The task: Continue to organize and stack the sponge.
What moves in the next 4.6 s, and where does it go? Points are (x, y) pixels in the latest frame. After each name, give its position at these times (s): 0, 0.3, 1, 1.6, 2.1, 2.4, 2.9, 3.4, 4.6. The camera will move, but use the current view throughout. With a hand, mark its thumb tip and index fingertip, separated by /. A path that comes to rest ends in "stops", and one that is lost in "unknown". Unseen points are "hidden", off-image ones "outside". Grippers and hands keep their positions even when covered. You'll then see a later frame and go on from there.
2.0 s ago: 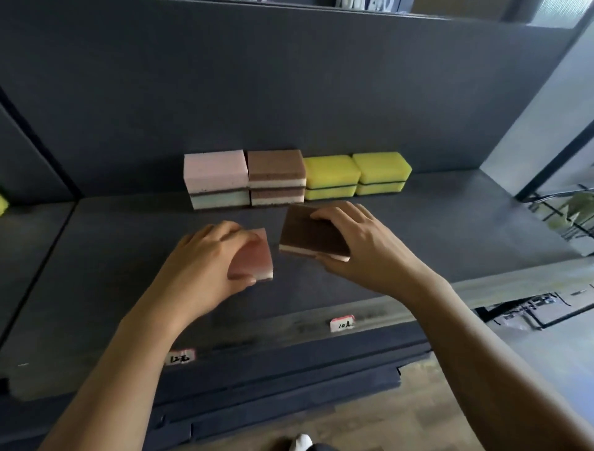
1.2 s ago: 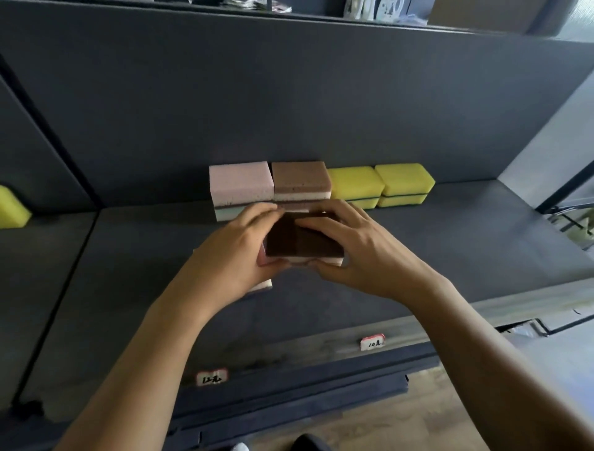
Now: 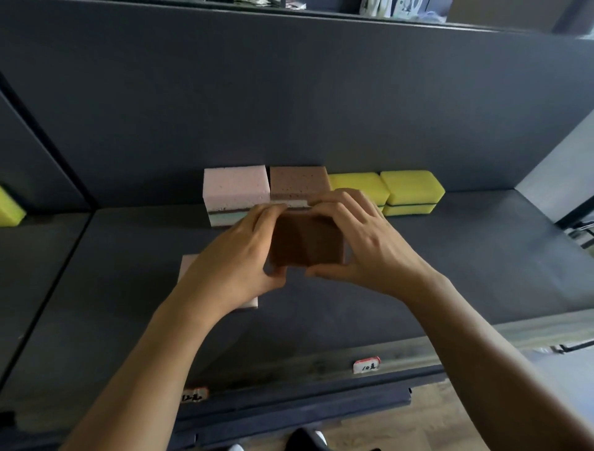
left hand: (291, 271)/(289, 204) (290, 272)/(290, 206) (275, 259)/(272, 202) (267, 257)/(267, 226) (285, 265)/(291, 239) (280, 252)/(289, 231) (279, 237)/(288, 222) (284, 242)/(291, 217) (234, 199)/(259, 177)
right hand: (305, 266)/(311, 209) (310, 271)/(305, 224) (315, 256)/(311, 220) (309, 265)/(303, 229) (320, 264)/(309, 230) (319, 259)/(310, 227) (317, 249)/(308, 219) (312, 248)/(302, 215) (291, 199)/(276, 174)

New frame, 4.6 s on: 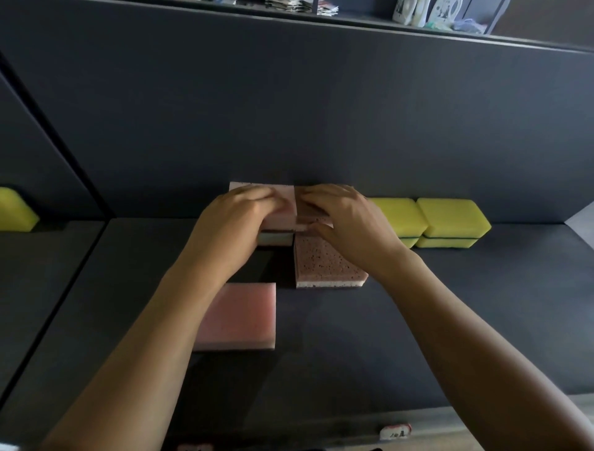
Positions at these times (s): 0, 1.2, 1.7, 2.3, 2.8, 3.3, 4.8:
pink sponge: (234, 316) (232, 320) (239, 311) (251, 303) (252, 280) (264, 267) (261, 253)
left hand: (256, 222)/(286, 200) (230, 351)/(227, 277) (224, 343)/(228, 287) (255, 342)/(248, 275) (249, 308)/(255, 258) (261, 288)/(268, 244) (46, 341)/(30, 311)
right hand: (318, 224)/(303, 197) (255, 326)/(251, 281) (254, 347)/(254, 276) (265, 331)/(258, 275) (321, 291)/(307, 251) (332, 279)/(308, 254) (110, 327)/(79, 287)

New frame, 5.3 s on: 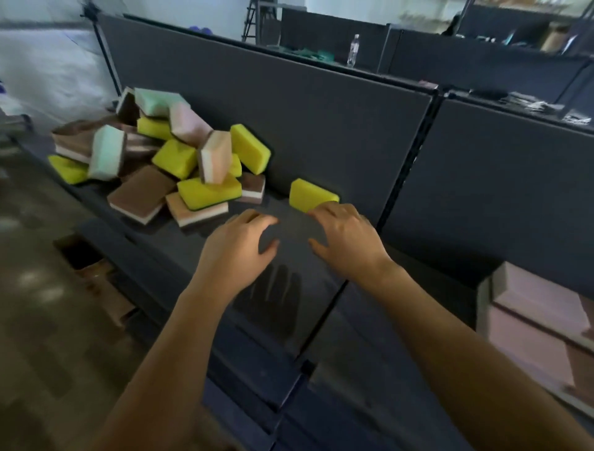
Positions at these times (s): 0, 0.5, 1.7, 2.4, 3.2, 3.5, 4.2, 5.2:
yellow scouring sponge: (313, 197) (307, 197) (394, 257) outside outside outside outside outside
tan sponge with dark brown pad: (215, 157) (215, 157) (335, 203) (578, 419) outside stops
left hand: (277, 240)/(275, 218) (233, 203)/(235, 186) (328, 231)/(344, 209) outside outside outside outside outside
right hand: (310, 239)/(310, 210) (305, 206)/(305, 183) (405, 259)/(401, 227) outside outside outside outside outside

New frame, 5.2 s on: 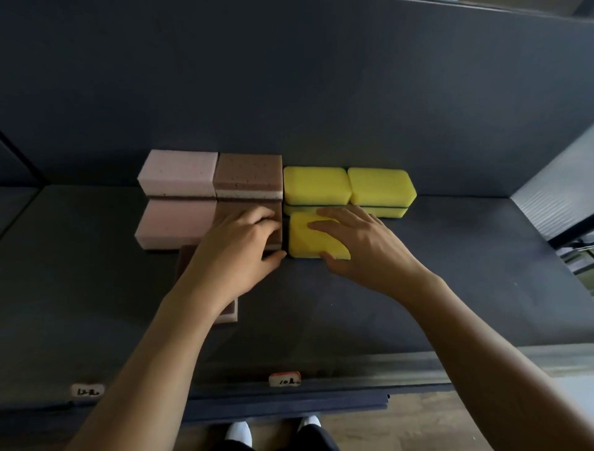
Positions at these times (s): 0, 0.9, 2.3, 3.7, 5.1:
tan sponge with dark brown pad: (206, 284) (206, 284) (208, 297) (226, 276) (229, 207)
left hand: (285, 250)/(283, 219) (277, 253)/(278, 224) (210, 344)/(217, 280) (214, 317)/(202, 232) (182, 251)/(190, 224)
right hand: (322, 255)/(311, 224) (316, 248)/(301, 221) (246, 290)/(223, 251) (241, 264)/(233, 236) (237, 229)/(235, 194)

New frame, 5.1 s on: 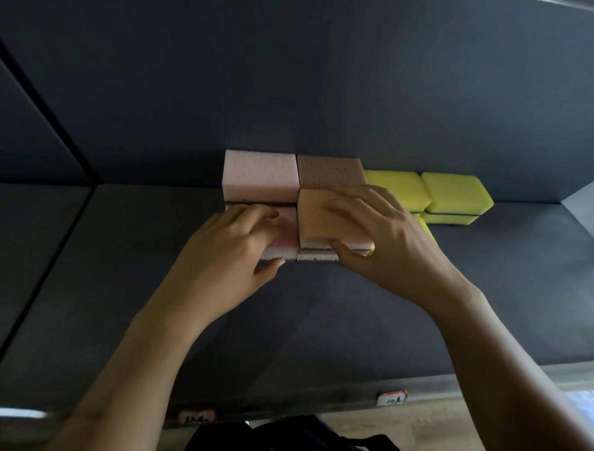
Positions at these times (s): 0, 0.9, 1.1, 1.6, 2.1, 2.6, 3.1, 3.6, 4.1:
left hand: (278, 264)/(279, 235) (275, 242)/(270, 207) (281, 244)/(276, 209) (281, 249)/(282, 214) (286, 249)/(296, 215) (291, 249)/(299, 218) (284, 248)/(293, 210) (128, 314)/(115, 290) outside
right hand: (335, 241)/(330, 203) (331, 245)/(327, 203) (329, 243)/(326, 206) (322, 248)/(323, 202) (329, 244)/(331, 202) (325, 249)/(328, 204) (324, 254)/(328, 203) (168, 302)/(150, 259) outside

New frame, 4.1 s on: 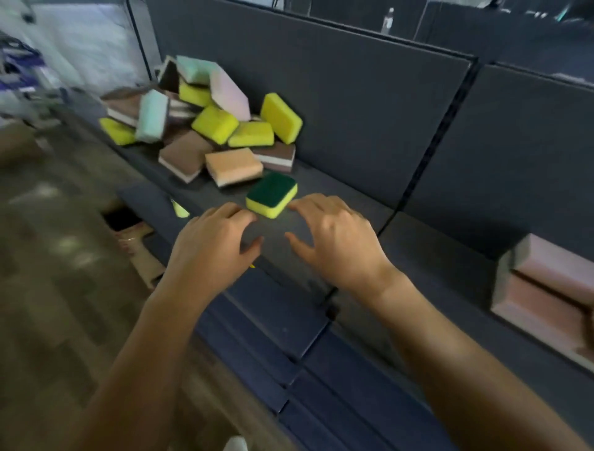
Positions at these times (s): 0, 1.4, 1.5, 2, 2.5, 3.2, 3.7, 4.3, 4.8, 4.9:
tan sponge with white layer: (234, 166) (236, 161) (240, 165) (322, 197) (483, 315) outside outside stops
yellow sponge with green pad: (272, 194) (275, 190) (280, 193) (362, 221) (578, 353) outside outside outside outside outside
left hand: (260, 237)/(254, 214) (236, 174)/(233, 156) (241, 179)/(237, 161) (307, 208)/(316, 187) (469, 328)/(490, 302) outside outside outside outside outside
right hand: (292, 237)/(296, 210) (254, 198)/(282, 188) (261, 204)/(289, 189) (345, 238)/(380, 211) (545, 374)/outside outside outside outside outside outside

